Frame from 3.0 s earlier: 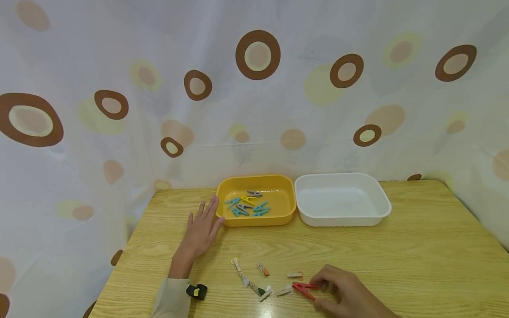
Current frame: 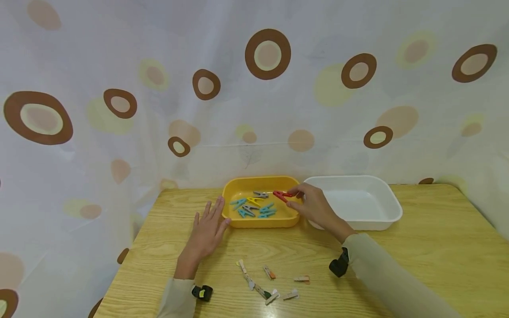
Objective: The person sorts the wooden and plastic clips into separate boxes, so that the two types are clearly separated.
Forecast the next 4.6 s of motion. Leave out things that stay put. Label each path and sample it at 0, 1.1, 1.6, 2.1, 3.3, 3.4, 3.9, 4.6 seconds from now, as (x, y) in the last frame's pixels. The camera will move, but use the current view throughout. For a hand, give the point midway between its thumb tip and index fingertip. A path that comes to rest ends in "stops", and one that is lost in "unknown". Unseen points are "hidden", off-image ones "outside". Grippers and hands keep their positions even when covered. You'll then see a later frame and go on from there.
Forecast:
right hand: (292, 198) (288, 195) (287, 195) (289, 194) (337, 204) (342, 205) (368, 207) (391, 207)

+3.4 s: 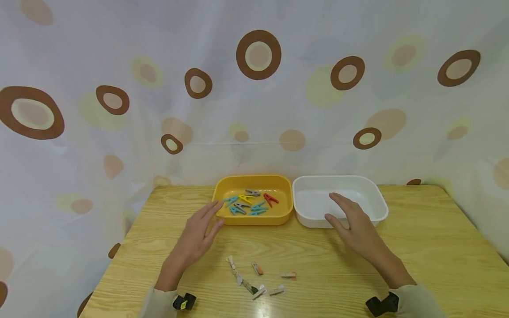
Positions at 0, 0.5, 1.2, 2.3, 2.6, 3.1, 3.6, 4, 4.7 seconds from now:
wooden clip with yellow decoration: (231, 262) (231, 262) (231, 262) (231, 263) (232, 263) (231, 260) (231, 254) (240, 250) (253, 246)
left hand: (230, 210) (233, 237) (234, 252) (240, 257) (239, 259) (238, 257) (239, 250) (246, 247) (258, 242)
right hand: (329, 204) (355, 206) (377, 206) stops

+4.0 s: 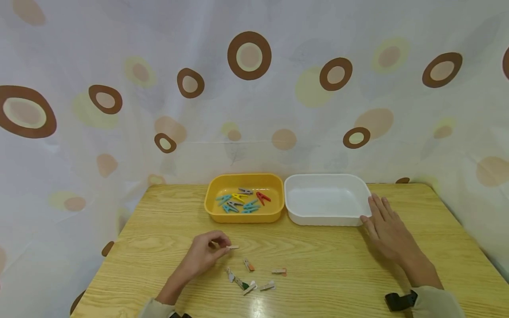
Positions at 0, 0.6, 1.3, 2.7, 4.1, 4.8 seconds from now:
wooden clip with yellow decoration: (232, 247) (244, 243) (259, 234) (302, 203) (312, 195) (306, 208)
left hand: (238, 244) (249, 239) (263, 231) (302, 199) (314, 193) (312, 194)

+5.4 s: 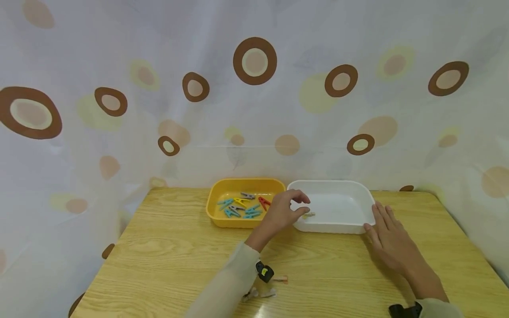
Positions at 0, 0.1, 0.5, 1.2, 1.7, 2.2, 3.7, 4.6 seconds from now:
wooden clip with white heart: hidden hidden hidden (232, 282) (232, 282) (232, 282) (234, 279) (240, 260)
left hand: (313, 204) (311, 206) (302, 213) (279, 234) (264, 246) (246, 259) (239, 272) (244, 256)

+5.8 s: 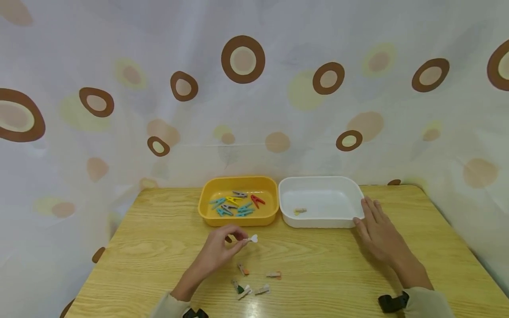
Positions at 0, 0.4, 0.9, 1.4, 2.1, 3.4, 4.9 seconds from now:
wooden clip with white heart: (251, 239) (261, 229) (272, 219) (282, 209) (298, 200) (301, 194) (299, 206)
left hand: (254, 236) (264, 227) (273, 219) (284, 207) (300, 198) stops

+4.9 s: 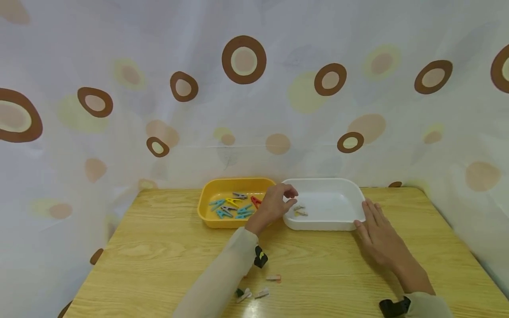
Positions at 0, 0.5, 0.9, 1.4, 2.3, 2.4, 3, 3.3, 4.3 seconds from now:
left hand: (301, 197) (300, 203) (293, 211) (279, 222) (256, 243) (254, 246) (251, 262) stops

